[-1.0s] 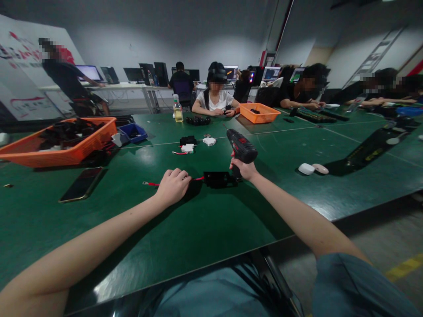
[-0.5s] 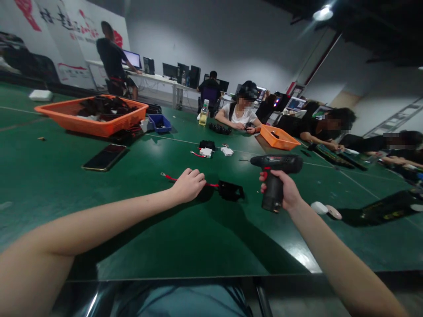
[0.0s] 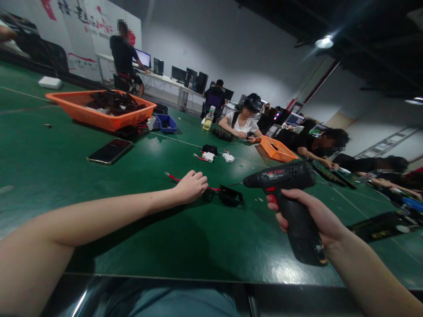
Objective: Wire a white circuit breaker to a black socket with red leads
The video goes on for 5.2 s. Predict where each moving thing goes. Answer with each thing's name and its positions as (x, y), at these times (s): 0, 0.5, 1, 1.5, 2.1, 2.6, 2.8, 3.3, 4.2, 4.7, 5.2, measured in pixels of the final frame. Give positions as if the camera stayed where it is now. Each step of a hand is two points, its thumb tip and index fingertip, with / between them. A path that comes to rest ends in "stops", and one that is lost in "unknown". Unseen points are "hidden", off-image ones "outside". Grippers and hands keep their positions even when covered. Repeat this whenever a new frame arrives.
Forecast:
black cordless screwdriver: (291, 195) (275, 193) (274, 195) (273, 195) (273, 196) (272, 196) (273, 196) (273, 195) (273, 197) (276, 197) (253, 176)
right hand: (278, 191)/(272, 196) (263, 186)/(259, 193) (261, 188)/(257, 197) (259, 187)/(256, 198) (259, 188)/(256, 200) (259, 187)/(256, 200) (259, 187)/(256, 200) (259, 187)/(255, 201) (260, 188)/(254, 202) (264, 187)/(258, 199) (251, 185)/(256, 184)

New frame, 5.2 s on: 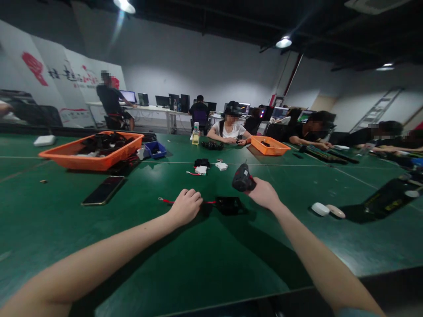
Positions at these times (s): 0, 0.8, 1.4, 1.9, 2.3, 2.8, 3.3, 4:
black cordless screwdriver: (243, 180) (249, 190) (246, 188) (250, 190) stops
left hand: (201, 203)/(201, 203) (204, 204)/(204, 202) (204, 204)/(204, 202) (203, 205)/(204, 203) (204, 204)/(202, 202) (208, 217)/(214, 212) (210, 242)/(222, 222) (212, 236)/(224, 220)
right hand: (244, 190)/(249, 187) (252, 201)/(259, 194) (249, 195)/(256, 193) (235, 213)/(231, 196) (231, 210)/(227, 193) (233, 210)/(228, 197) (204, 242)/(194, 237) (208, 239)/(197, 235)

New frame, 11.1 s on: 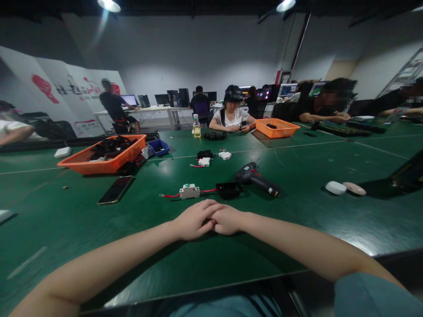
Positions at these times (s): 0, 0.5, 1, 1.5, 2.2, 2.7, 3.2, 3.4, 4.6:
black socket wired to white breaker: (227, 189) (227, 189) (227, 189) (227, 189) (230, 190) (229, 189) (229, 187) (228, 187) (219, 180)
left hand: (213, 223)/(225, 206) (213, 223)/(224, 207) (213, 223)/(224, 207) (215, 209)/(220, 206) (221, 197)/(222, 189) (220, 197)/(221, 187) (221, 196)/(221, 186) (221, 196)/(221, 186) (213, 190)/(211, 182)

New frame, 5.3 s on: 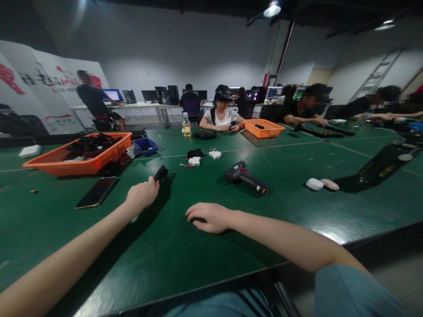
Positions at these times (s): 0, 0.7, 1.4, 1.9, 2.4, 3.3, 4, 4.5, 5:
black socket wired to white breaker: (161, 174) (151, 175) (150, 176) (150, 172) (150, 172) (151, 171) (158, 171) stops
short red lead with ring terminal: (187, 166) (187, 166) (187, 166) (187, 166) (181, 167) (197, 189) (200, 194) stops
left hand: (160, 183)/(153, 185) (151, 182)/(146, 183) (152, 182)/(147, 173) (157, 177)/(152, 173) (154, 177)/(150, 170) (153, 180)/(151, 168) (161, 177)/(157, 171) stops
right hand: (195, 224)/(189, 225) (193, 225)/(186, 225) (193, 225)/(186, 225) (191, 223)/(185, 224) (179, 176)/(178, 173) (197, 195)/(194, 191) (204, 202)/(201, 196) stops

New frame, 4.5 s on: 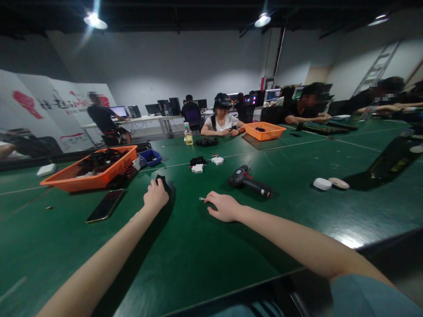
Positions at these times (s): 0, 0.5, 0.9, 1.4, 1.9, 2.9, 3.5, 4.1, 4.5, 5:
left hand: (164, 190)/(160, 180) (165, 189)/(162, 178) (163, 188)/(160, 179) (158, 188)/(152, 181) (160, 189)/(159, 179) stops

